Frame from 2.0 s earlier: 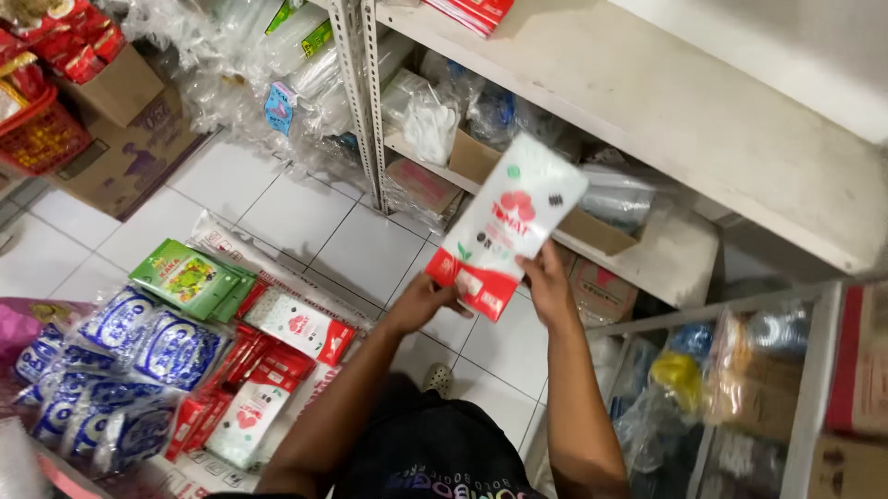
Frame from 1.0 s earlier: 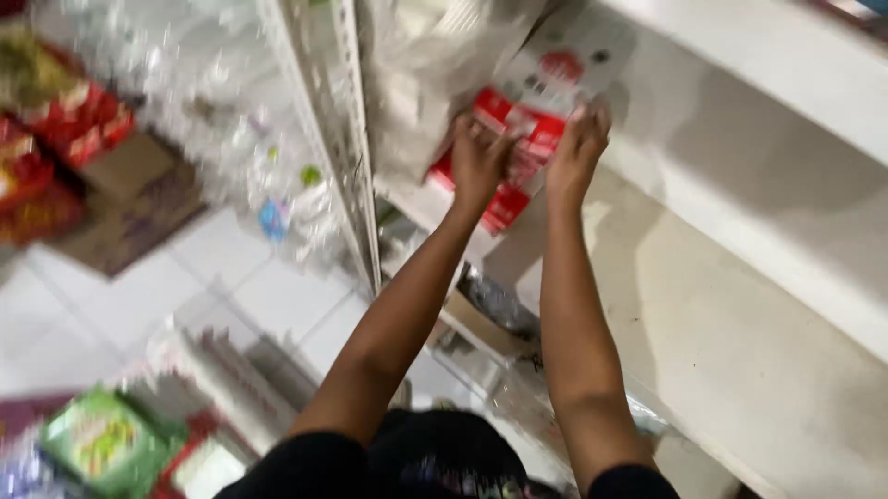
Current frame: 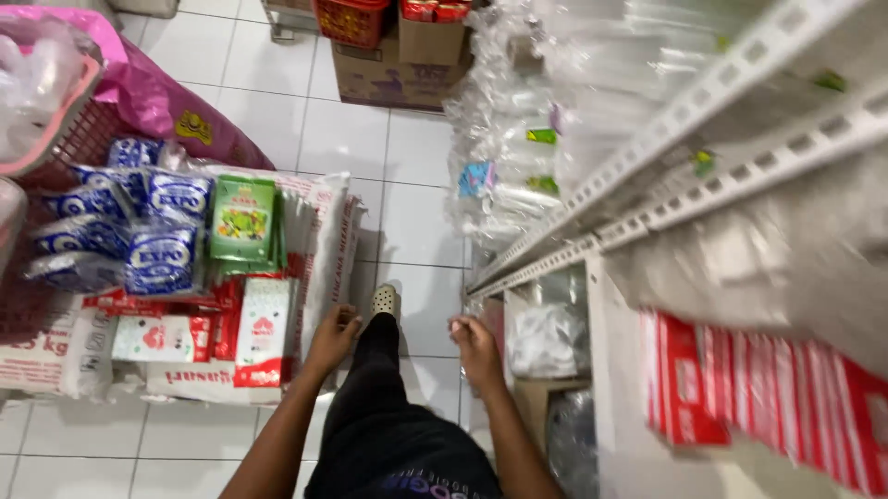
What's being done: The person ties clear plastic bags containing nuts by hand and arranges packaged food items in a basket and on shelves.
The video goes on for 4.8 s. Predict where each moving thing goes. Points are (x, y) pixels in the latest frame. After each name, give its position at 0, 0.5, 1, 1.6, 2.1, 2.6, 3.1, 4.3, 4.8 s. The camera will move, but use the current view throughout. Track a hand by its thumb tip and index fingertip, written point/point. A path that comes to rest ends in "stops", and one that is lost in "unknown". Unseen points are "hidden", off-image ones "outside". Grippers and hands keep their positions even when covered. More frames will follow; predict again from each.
left hand: (361, 319)/(358, 311) (316, 89)/(319, 87) outside outside outside outside outside outside unknown
right hand: (455, 326)/(449, 324) (370, 51)/(367, 59) outside outside outside outside outside outside unknown

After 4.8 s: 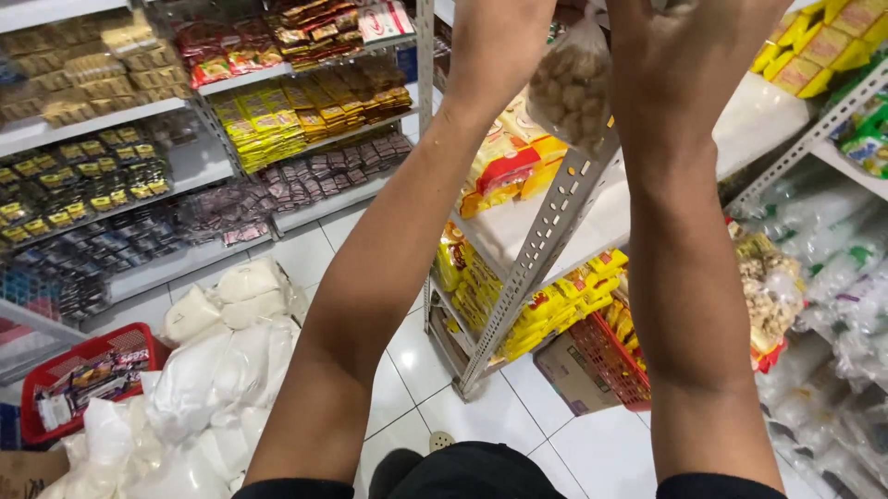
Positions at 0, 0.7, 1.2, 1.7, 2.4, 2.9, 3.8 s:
small clear bag of nuts: (592, 130) (641, 170) (544, 165) hidden hidden hidden hidden
small clear bag of nuts: hidden hidden hidden hidden (747, 286) (803, 321) (697, 411)

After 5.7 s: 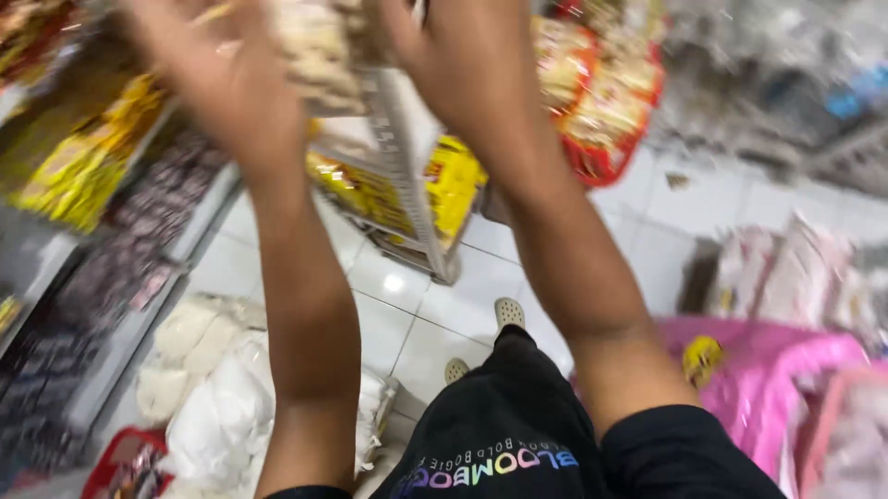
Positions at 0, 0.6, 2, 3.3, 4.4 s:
small clear bag of nuts: (326, 55) hidden hidden hidden outside
small clear bag of nuts: hidden hidden (631, 33) (629, 158) (406, 270)
left hand: (243, 5)/outside (610, 252)/(612, 250) (616, 45)/(612, 39) (630, 160)/(609, 157) (370, 264)/(363, 275)
right hand: outside/(411, 5) (661, 235)/(652, 242) (680, 50)/(674, 59) (604, 147)/(606, 150) (355, 226)/(358, 228)

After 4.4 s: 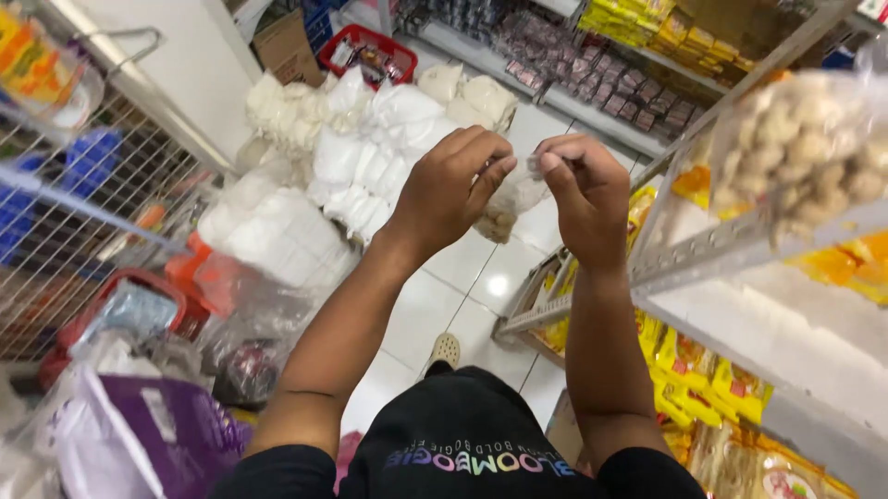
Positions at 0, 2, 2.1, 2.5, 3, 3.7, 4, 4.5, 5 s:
small clear bag of nuts: (506, 202) (792, 168) (758, 152) (659, 70) hidden hidden hidden hidden hidden
small clear bag of nuts: hidden hidden hidden hidden hidden outside outside outside (643, 428)
left hand: (514, 164)/(504, 160) outside outside/(880, 89) (575, 162)/(591, 113) (548, 481)/(550, 482) outside outside outside (733, 479)/(733, 451)

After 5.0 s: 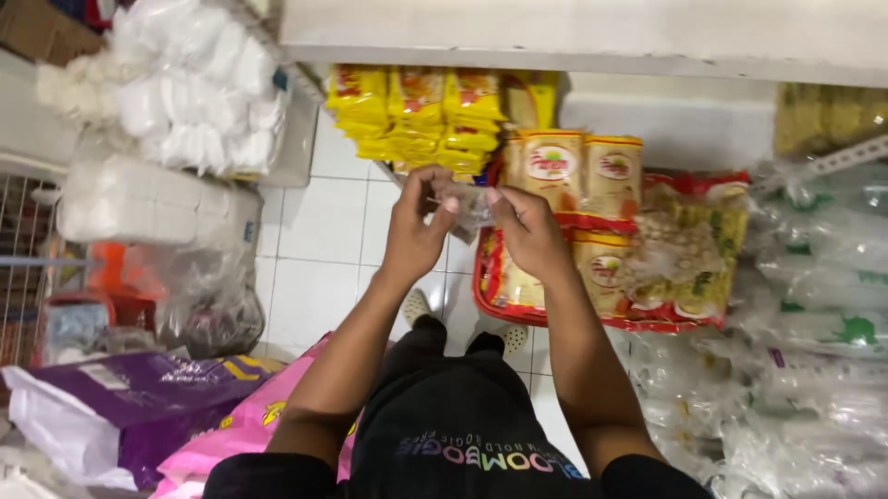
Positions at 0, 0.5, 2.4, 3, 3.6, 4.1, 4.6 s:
small clear bag of nuts: (469, 212) (339, 130) outside outside hidden hidden hidden
small clear bag of nuts: hidden hidden hidden hidden hidden (675, 245) (629, 259)
left hand: (455, 202)/(450, 177) (222, 102)/(228, 105) outside (293, 176)/(307, 161) (466, 299)/(489, 290) (643, 268)/(670, 231) (625, 252)/(625, 246)
right hand: (488, 196)/(482, 208) (260, 91)/(270, 113) outside (358, 227)/(379, 227) (459, 354)/(488, 361) (570, 347)/(581, 345) (652, 310)/(657, 302)

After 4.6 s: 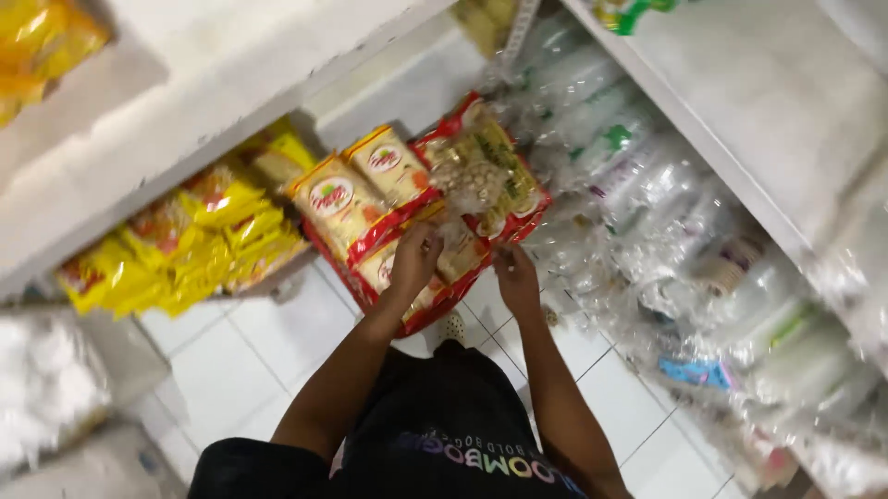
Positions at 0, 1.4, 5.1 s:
small clear bag of nuts: (447, 238) (364, 310) hidden
small clear bag of nuts: (475, 184) (482, 221) hidden
left hand: (440, 236)/(437, 232) (355, 304)/(356, 298) unknown
right hand: (494, 256)/(494, 247) (493, 240)/(503, 228) unknown

